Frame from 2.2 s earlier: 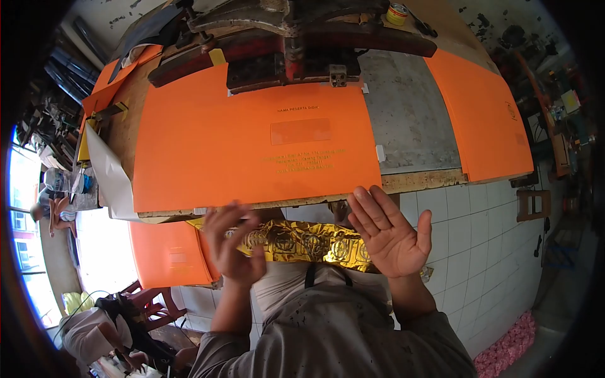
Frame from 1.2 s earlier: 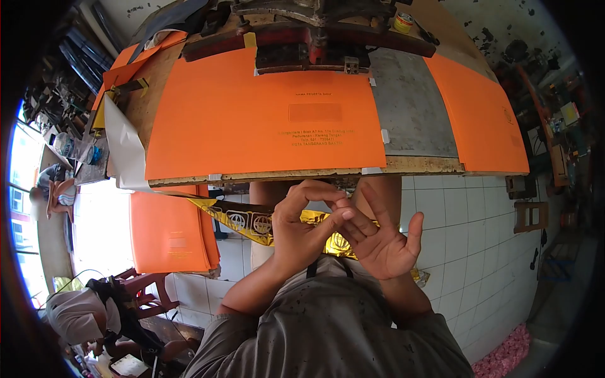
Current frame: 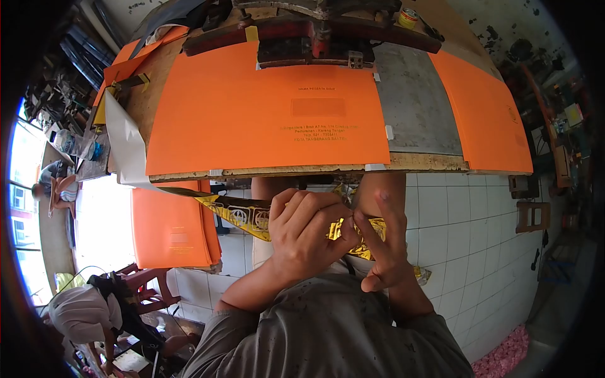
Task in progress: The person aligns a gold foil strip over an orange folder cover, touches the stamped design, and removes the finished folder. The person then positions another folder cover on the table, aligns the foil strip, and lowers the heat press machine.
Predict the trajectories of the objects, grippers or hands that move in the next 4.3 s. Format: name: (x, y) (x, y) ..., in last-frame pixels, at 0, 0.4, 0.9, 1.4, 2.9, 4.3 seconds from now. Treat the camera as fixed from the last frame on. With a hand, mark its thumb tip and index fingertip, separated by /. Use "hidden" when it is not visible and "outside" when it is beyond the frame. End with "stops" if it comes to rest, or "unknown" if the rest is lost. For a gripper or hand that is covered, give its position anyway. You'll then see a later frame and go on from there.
left hand: (345, 215)/(345, 211) (344, 219)/(342, 210) (337, 224)/(333, 225) (355, 214)/(355, 205) (327, 214)/(329, 209) (314, 228)/(316, 226)
right hand: (362, 295)/(353, 213) (428, 267)/(350, 215) (440, 226)/(361, 214) (442, 243)/(360, 205) (357, 280)/(339, 210) (345, 273)/(324, 232)

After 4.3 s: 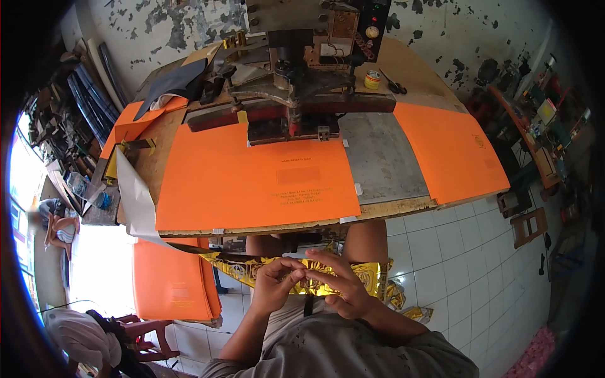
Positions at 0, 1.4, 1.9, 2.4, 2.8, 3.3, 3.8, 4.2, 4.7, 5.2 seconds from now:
left hand: (300, 271)/(302, 270) (310, 282)/(310, 278) (312, 285)/(314, 281) (311, 285)/(312, 281) (310, 284)/(312, 281) (308, 280)/(309, 278) (307, 276)/(305, 271) (306, 278)/(302, 276) (307, 277)/(301, 275) (314, 279)/(310, 280)
right hand: (326, 300)/(306, 271) (328, 292)/(315, 278) (326, 293)/(315, 281) (325, 294)/(315, 282) (324, 294)/(315, 281) (322, 294)/(315, 278) (318, 297)/(313, 276) (312, 300)/(313, 279) (318, 295)/(315, 278) (321, 293)/(317, 277)

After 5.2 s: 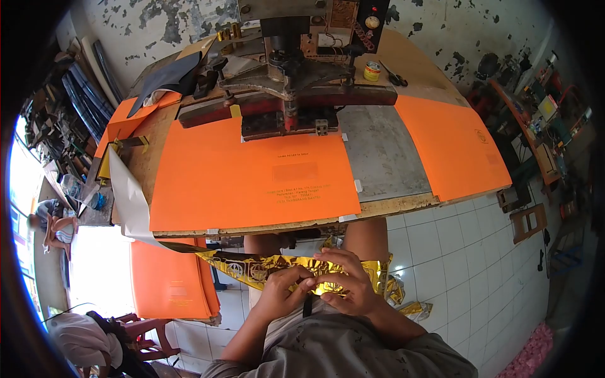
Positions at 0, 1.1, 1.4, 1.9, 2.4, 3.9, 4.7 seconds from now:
left hand: (312, 280)/(308, 281) (306, 279)/(301, 277) (306, 282)/(300, 280) (307, 286)/(303, 281) (307, 286)/(303, 282) (212, 239)/(198, 220) (216, 229)/(201, 212)
right hand: (320, 297)/(316, 279) (313, 299)/(312, 279) (314, 302)/(312, 284) (319, 300)/(313, 286) (322, 295)/(319, 285) (365, 208)/(370, 179) (358, 204)/(363, 179)

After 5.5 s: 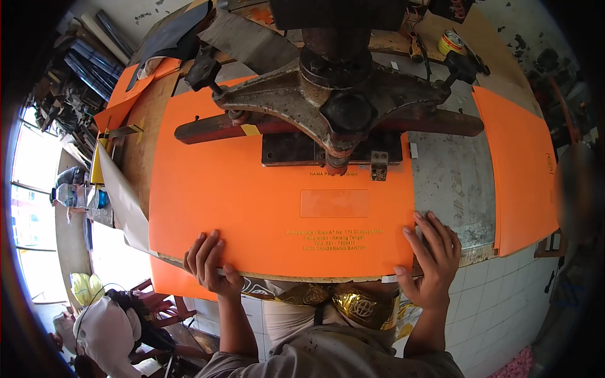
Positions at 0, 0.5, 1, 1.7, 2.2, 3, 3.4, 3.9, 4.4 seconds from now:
gold foil strip: (288, 291) (288, 291) (288, 291) (253, 304) (223, 310) (267, 244) (283, 212) (284, 192) (243, 149)
left hand: (226, 261)/(221, 242) (227, 261)/(221, 243) (226, 264)/(222, 244) (178, 273)/(161, 276) (148, 310)/(127, 302) (153, 224)/(141, 206) (156, 195)/(153, 174) (156, 179)/(158, 161) (166, 162)/(167, 145)
right hand: (399, 264)/(406, 231) (399, 264)/(407, 231) (400, 264)/(409, 229) (334, 314)/(333, 300) (332, 343)/(335, 339) (499, 267)/(498, 272) (506, 241)/(507, 246) (509, 192)/(514, 194) (497, 131)/(502, 132)

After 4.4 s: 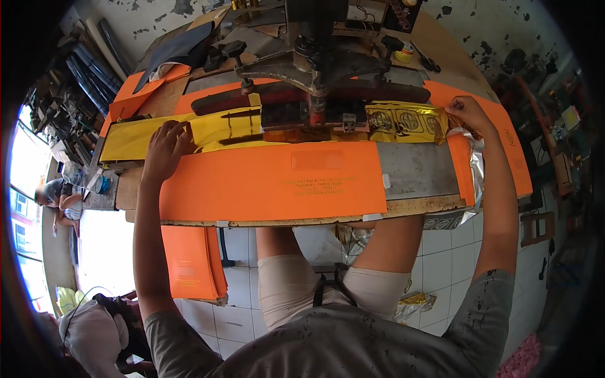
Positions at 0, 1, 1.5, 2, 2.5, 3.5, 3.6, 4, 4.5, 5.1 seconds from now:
gold foil strip: (248, 126) (237, 128) (236, 139) (236, 139) (236, 139) (267, 152) (265, 157) (256, 190) (243, 248) (243, 218)
left hand: (184, 134)/(184, 124) (175, 141)/(174, 130) (286, 253)/(287, 256) (313, 245)/(322, 247) (320, 247)/(328, 248) (320, 252)/(327, 251) (321, 254)/(329, 253) (343, 269)/(350, 252) (358, 265)/(365, 228) (336, 277)/(343, 252)
right hand: (446, 109)/(451, 110) (459, 92)/(458, 93) (415, 165)/(419, 157) (409, 168)/(415, 155) (406, 167)/(412, 147) (420, 201)/(420, 185) (422, 209)/(422, 192) (438, 244)/(438, 228) (441, 297)/(445, 283) (391, 299)/(389, 289)

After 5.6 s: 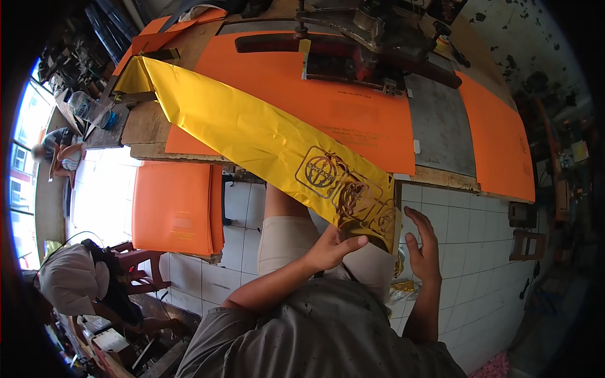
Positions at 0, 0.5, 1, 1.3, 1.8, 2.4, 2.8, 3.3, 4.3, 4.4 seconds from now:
gold foil strip: (274, 144) (274, 148) (278, 154) (281, 159) (285, 164) (299, 191) (288, 248) (284, 254) (260, 215) (258, 211)
right hand: (407, 233)/(408, 212) (401, 220)/(394, 203) (402, 223)/(401, 213) (409, 226)/(409, 217) (416, 228)/(416, 222) (425, 261)/(431, 256) (422, 315)/(431, 303) (416, 308)/(420, 303) (422, 279)/(426, 277) (419, 276)/(424, 274)

